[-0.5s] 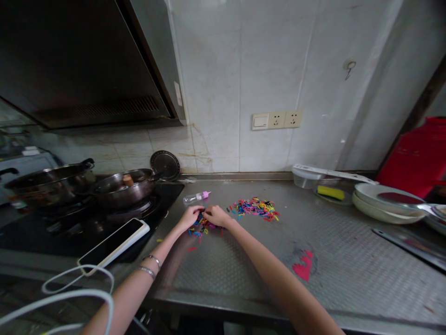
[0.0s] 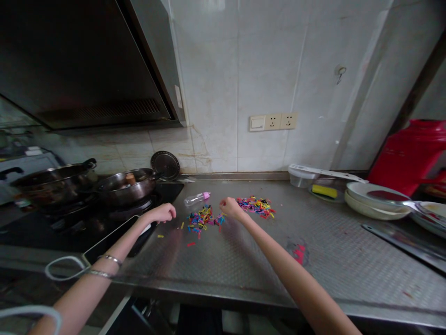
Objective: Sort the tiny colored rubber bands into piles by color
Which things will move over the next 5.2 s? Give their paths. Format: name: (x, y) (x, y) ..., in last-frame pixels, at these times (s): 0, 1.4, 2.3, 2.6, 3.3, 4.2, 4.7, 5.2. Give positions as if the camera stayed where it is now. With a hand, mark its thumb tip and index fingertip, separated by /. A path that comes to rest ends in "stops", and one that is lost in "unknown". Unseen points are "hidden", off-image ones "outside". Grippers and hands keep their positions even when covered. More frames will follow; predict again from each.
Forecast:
small bunch of colored rubber bands: (203, 220) (203, 220) (201, 220) (197, 222) (196, 223) (241, 192) hidden hidden
left hand: (170, 220)/(175, 219) (188, 245)/(189, 242) (188, 216)/(189, 211) unknown
right hand: (222, 207)/(220, 207) (220, 226)/(217, 217) (210, 211)/(208, 206) (198, 215)/(198, 210) (190, 229)/(191, 222) (236, 191)/(236, 191) (255, 194)/(254, 193) (264, 202)/(257, 198)

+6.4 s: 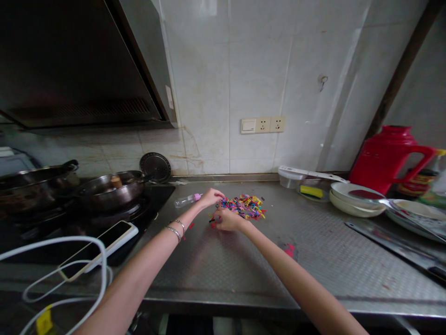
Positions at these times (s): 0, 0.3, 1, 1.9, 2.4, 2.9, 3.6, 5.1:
left hand: (221, 199)/(226, 198) (220, 200)/(228, 200) (181, 242)/(192, 228) (208, 212)/(211, 211) (189, 224)/(191, 223) (181, 227)/(185, 228) (179, 224)/(181, 225) (233, 206)/(238, 208)
right hand: (218, 227)/(211, 219) (212, 227)/(205, 215) (215, 234)/(208, 226) (237, 200)/(232, 199) (224, 218)/(218, 215) (208, 220)/(202, 218) (190, 229)/(192, 228) (244, 205)/(243, 203)

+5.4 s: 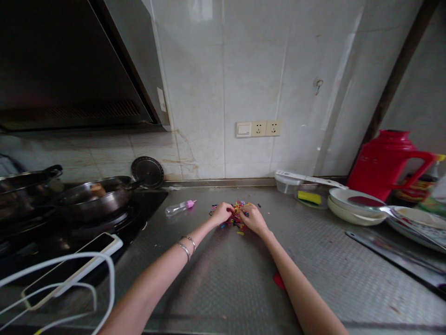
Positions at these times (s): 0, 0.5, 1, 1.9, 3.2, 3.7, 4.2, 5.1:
small clear bottle with pink cap: (180, 207) (180, 207) (182, 204) (217, 186) stops
blue rubber band: hidden hidden hidden hidden hidden (223, 225) (221, 226) (218, 234)
left hand: (230, 213)/(236, 213) (209, 206)/(212, 196) (191, 202)/(187, 202) (221, 191)/(218, 187) (211, 202)/(211, 198) (218, 223)/(220, 224) (221, 226)/(221, 226) (215, 233)/(215, 235)
right hand: (240, 211)/(238, 213) (247, 209)/(244, 210) (246, 210)/(244, 211) (247, 209)/(245, 208) (247, 210)/(245, 211) (243, 220)/(241, 223) (248, 232)/(244, 232) (248, 230)/(239, 228)

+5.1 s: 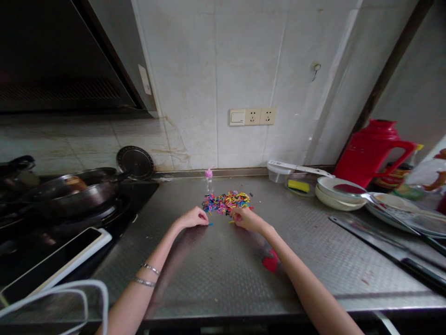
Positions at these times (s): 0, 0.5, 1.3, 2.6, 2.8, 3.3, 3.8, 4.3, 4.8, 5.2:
yellow rubber band: (232, 221) (224, 223) (220, 227) stops
black rubber band: hidden hidden hidden hidden hidden hidden (231, 212) (249, 226) stops
left hand: (207, 223)/(208, 225) (206, 225)/(206, 226) (207, 213)/(207, 215) (213, 227)/(214, 228) (218, 227)/(219, 227) (227, 215)/(230, 215) (229, 212)/(230, 215) (247, 224)/(247, 225) (217, 209)/(216, 210) (207, 210)/(207, 212)
right hand: (239, 219)/(231, 217) (231, 225)/(222, 218) (236, 218)/(234, 217) (236, 224)/(236, 225) (238, 225)/(236, 221) (265, 232)/(259, 229) (269, 239)/(263, 238) (271, 240)/(264, 238) (257, 218)/(256, 214) (252, 212)/(251, 209)

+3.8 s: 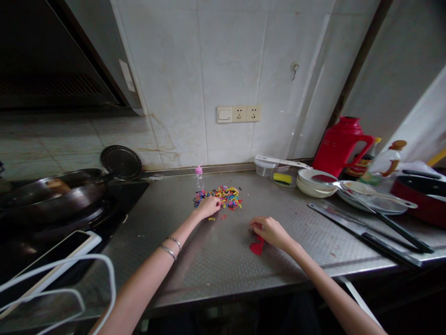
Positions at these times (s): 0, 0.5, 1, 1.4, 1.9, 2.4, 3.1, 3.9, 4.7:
black rubber band: (221, 206) (238, 218) stops
yellow rubber band: hidden hidden hidden hidden (238, 203) (209, 215) (212, 220) stops
left hand: (219, 206)/(220, 209) (236, 216)/(237, 217) (207, 204)/(207, 205) (198, 206)/(198, 208) (197, 206)/(198, 208) (197, 208)/(197, 208) (203, 206)/(202, 205) stops
right hand: (256, 227)/(250, 227) (257, 228)/(251, 227) (245, 210)/(244, 206) (241, 205)/(240, 202) (241, 205)/(240, 204) (214, 214)/(207, 214) (229, 197)/(226, 198) (236, 194)/(233, 195) (235, 196)/(232, 196)

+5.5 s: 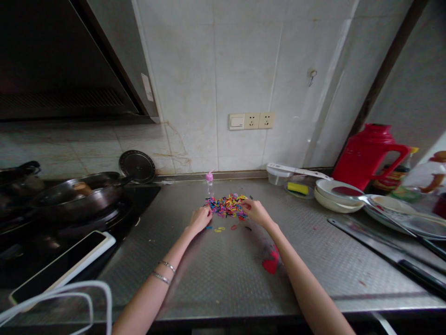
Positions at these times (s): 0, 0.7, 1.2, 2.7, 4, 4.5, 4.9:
pink rubber band: (210, 212) (195, 209) (200, 225) (201, 228) (201, 228) hidden hidden
left hand: (211, 213)/(212, 215) (197, 212)/(197, 213) (201, 224)/(201, 226) (203, 216)/(204, 217) (207, 215)/(207, 217) (216, 225)/(217, 228) (219, 223)/(218, 226)
right hand: (244, 208)/(240, 207) (242, 210)/(240, 210) (242, 210)/(239, 211) (243, 218)/(241, 218) (245, 218)/(239, 218) (243, 215)/(236, 214) (237, 217)/(231, 215)

